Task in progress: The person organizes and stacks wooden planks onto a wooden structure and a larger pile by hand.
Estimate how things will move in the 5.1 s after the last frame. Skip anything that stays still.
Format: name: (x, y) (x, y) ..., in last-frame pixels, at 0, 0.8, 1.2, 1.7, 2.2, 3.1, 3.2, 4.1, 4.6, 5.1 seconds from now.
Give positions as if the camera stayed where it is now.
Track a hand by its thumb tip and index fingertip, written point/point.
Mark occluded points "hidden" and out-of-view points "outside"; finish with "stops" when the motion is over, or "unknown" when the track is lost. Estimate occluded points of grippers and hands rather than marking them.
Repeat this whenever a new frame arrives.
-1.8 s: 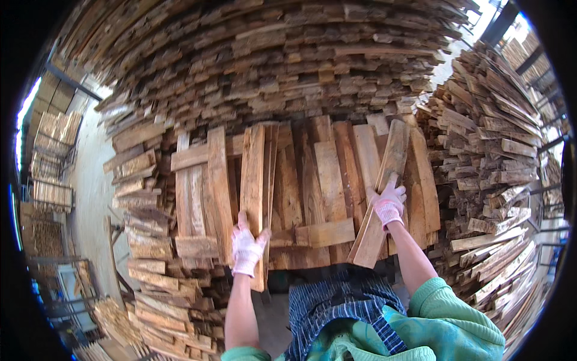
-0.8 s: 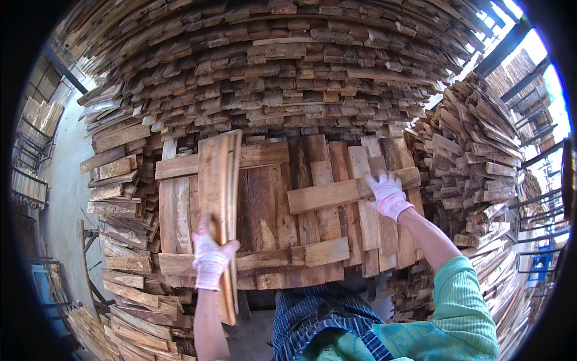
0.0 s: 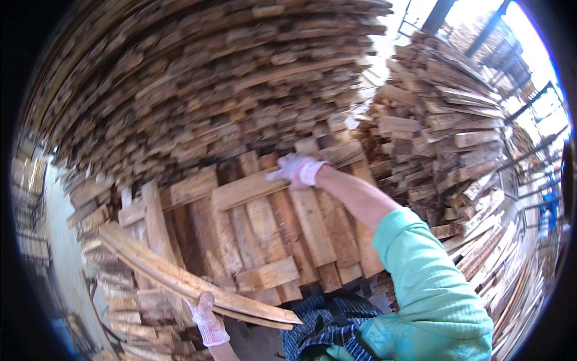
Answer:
wooden plank with a grey stain: (288, 176) (288, 168) (292, 165) stops
small bunch of tan planks: (191, 284) (309, 328) (314, 310) (308, 316) (318, 277) (325, 264) (321, 266) hidden hidden hidden
left hand: (204, 292)/(184, 279) (304, 332)/(312, 326) (307, 312)/(313, 306) (317, 322)/(323, 313) (242, 300)/(253, 293) (253, 281)/(263, 274) (259, 288)/(266, 281) outside outside outside
right hand: (294, 183)/(269, 177) (303, 176)/(278, 162) (352, 209)/(344, 192) (337, 326)/(312, 305) (334, 285)/(312, 280) (345, 275)/(324, 268) (340, 284)/(325, 267) outside/(173, 342) outside/(179, 358) outside/(181, 356)

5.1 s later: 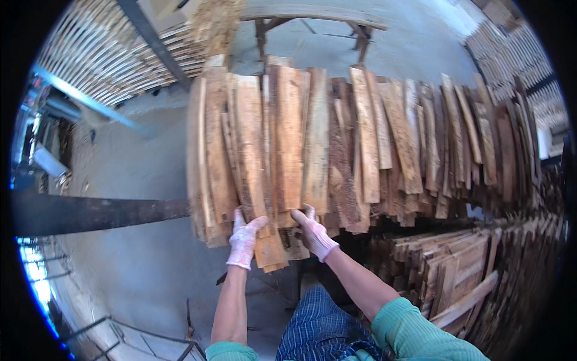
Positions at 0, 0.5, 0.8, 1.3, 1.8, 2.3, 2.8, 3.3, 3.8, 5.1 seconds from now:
bunch of light brown planks: (252, 170) (261, 203) (269, 209) (364, 256) (468, 294) (442, 351) (466, 311) (470, 261) (494, 279) (468, 250)
bunch of orange-brown planks: (288, 144) (311, 175) (312, 189) (348, 228) (478, 316) outside outside outside outside (442, 346)
grey wooden plank: (316, 144) (335, 151) (336, 165) (371, 210) (485, 314) outside outside (464, 331) (452, 317) (452, 317)
left hand: (265, 219)/(246, 205) (283, 255)/(274, 243) (277, 251)/(283, 252) unknown
right hand: (291, 212)/(302, 207) (313, 243)/(332, 236) (317, 230)/(317, 220) (344, 277)/(337, 253) (427, 351)/(430, 331) outside outside (434, 345)/(439, 348) (439, 346)/(444, 347) (451, 348)/(453, 345)

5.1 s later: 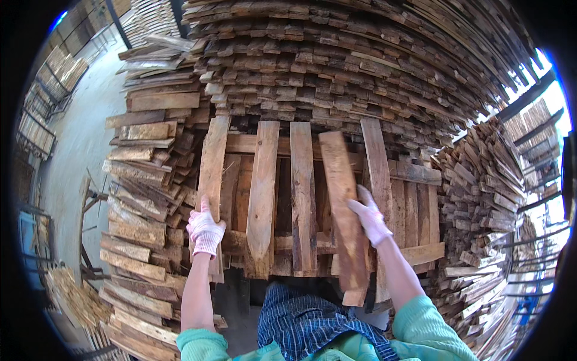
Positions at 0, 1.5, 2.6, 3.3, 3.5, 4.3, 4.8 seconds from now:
pale plank with a pointed end: (262, 197) (226, 189) (225, 194) stops
bunch of light brown planks: (211, 190) (204, 181) (199, 185) (204, 193) (202, 194) (210, 192) (210, 192)
bunch of orange-brown planks: (345, 212) (268, 204) stops
grey wooden plank: (303, 197) (247, 190) (248, 195) stops
brown wooden plank: (363, 240) (363, 240) (363, 228) (292, 203) (294, 207) hidden hidden
left hand: (223, 223)/(201, 196) (201, 197)/(191, 192) (198, 197)/(187, 192) (200, 199)/(185, 190) (214, 227)/(191, 217) (187, 339)/(188, 338) (162, 305)/(169, 320)
right hand: (349, 203)/(360, 186) (255, 207)/(277, 182) (352, 228)/(375, 206) (282, 191)/(297, 174) (284, 185)/(298, 169) (170, 287)/(163, 270) (166, 297)/(163, 282)

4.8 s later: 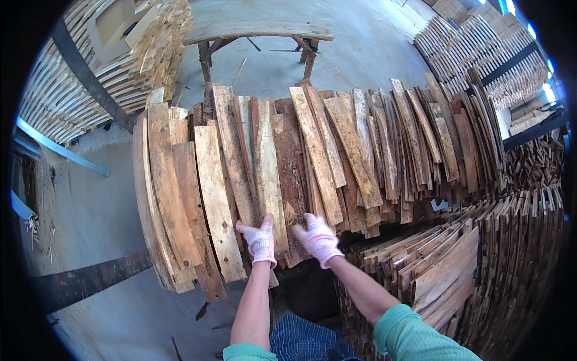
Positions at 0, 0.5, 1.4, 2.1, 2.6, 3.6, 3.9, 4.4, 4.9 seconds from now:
speckled wooden plank: (234, 158) (239, 160) (256, 228) (477, 290) (461, 338) (428, 347) (441, 344) (454, 333) (454, 333)
bunch of greenish and dark planks: (269, 176) (287, 184) (294, 276) (426, 331) (419, 357) (417, 357) (430, 358) (424, 348) (425, 337)
bunch of pale orange planks: (316, 155) (320, 164) (320, 263) (436, 332) (424, 359) outside stops
left hand: (269, 216)/(236, 222) (301, 231)/(271, 228) (288, 305)/(264, 284) (391, 357)/(393, 323) (415, 354)/(421, 341) (432, 341)/(432, 324) (440, 336)/(448, 319) (449, 296)/(455, 283) (421, 239)/(410, 217)
right hand: (296, 228)/(308, 213) (311, 213)/(339, 194) (318, 281)/(306, 279) (428, 354)/(421, 336) outside (424, 354)/(430, 354) (436, 356)/(444, 351) (434, 339)/(439, 342) (435, 330)/(438, 332)

